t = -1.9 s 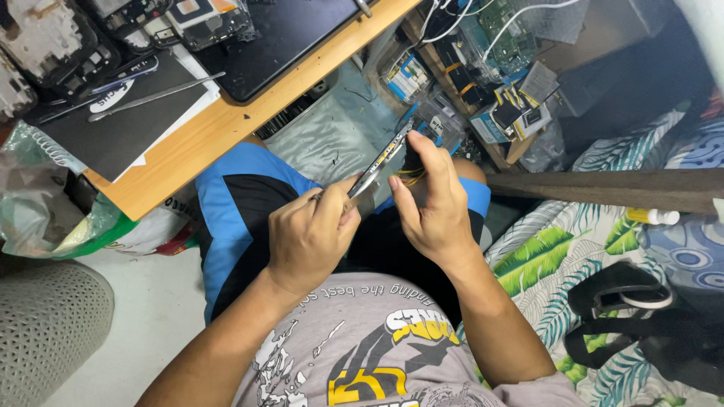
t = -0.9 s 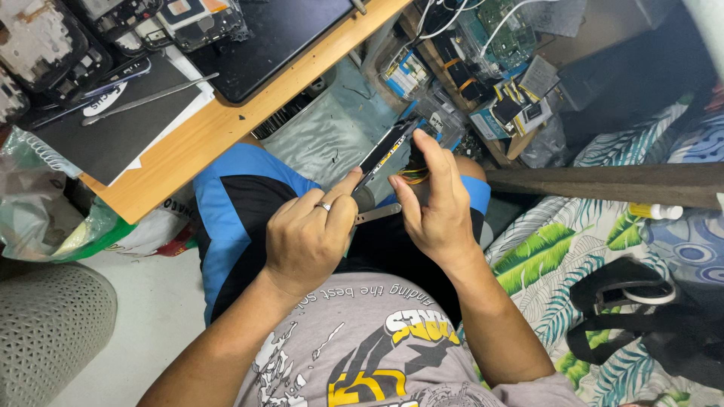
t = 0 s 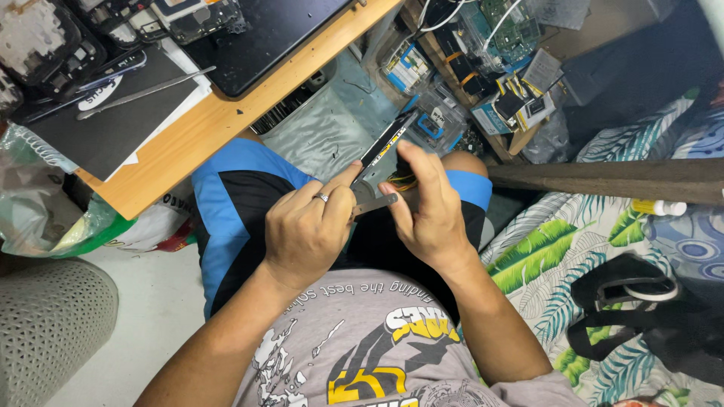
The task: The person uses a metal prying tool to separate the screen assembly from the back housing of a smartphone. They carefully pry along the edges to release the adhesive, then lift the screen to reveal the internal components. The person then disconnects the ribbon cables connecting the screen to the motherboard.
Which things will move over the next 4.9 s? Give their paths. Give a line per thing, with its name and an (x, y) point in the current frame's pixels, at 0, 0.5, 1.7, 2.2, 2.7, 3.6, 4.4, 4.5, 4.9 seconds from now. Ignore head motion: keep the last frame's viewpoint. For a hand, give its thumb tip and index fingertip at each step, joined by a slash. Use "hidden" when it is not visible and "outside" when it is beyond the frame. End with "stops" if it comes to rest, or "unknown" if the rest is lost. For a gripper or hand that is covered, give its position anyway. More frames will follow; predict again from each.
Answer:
smartphone housing with exposed internals: (379, 156) (376, 156) (364, 160) (358, 161) (367, 159) (352, 154) (374, 179) (371, 180) (370, 197)
metal tweezers prying tool: (370, 206) (368, 204) (328, 196) (323, 192) (333, 187) (329, 197) (442, 176) (442, 186) (420, 213)
left hand: (349, 194)/(341, 207) (349, 193)/(339, 206) (338, 192)/(333, 186) (332, 192)/(319, 204) (341, 192)/(334, 185) (337, 191)/(327, 183) (356, 211)/(351, 180) (358, 213)/(356, 185) (362, 211)/(357, 164)

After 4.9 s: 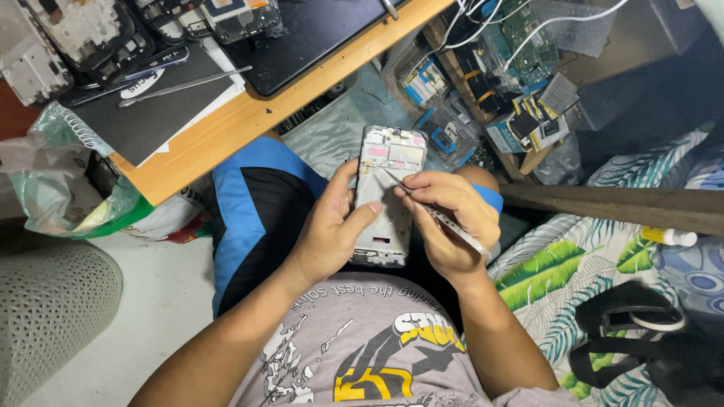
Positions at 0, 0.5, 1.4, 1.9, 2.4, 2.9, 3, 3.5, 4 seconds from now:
metal tweezers prying tool: (437, 214) (439, 218) (417, 244) (406, 246) stops
left hand: (378, 209)/(376, 163) (383, 212)/(389, 175) (386, 216)/(398, 180) (385, 214)/(394, 177) (386, 215)/(395, 180) stops
right hand: (412, 196)/(420, 191) (419, 206)/(428, 201) (397, 226)/(399, 216) stops

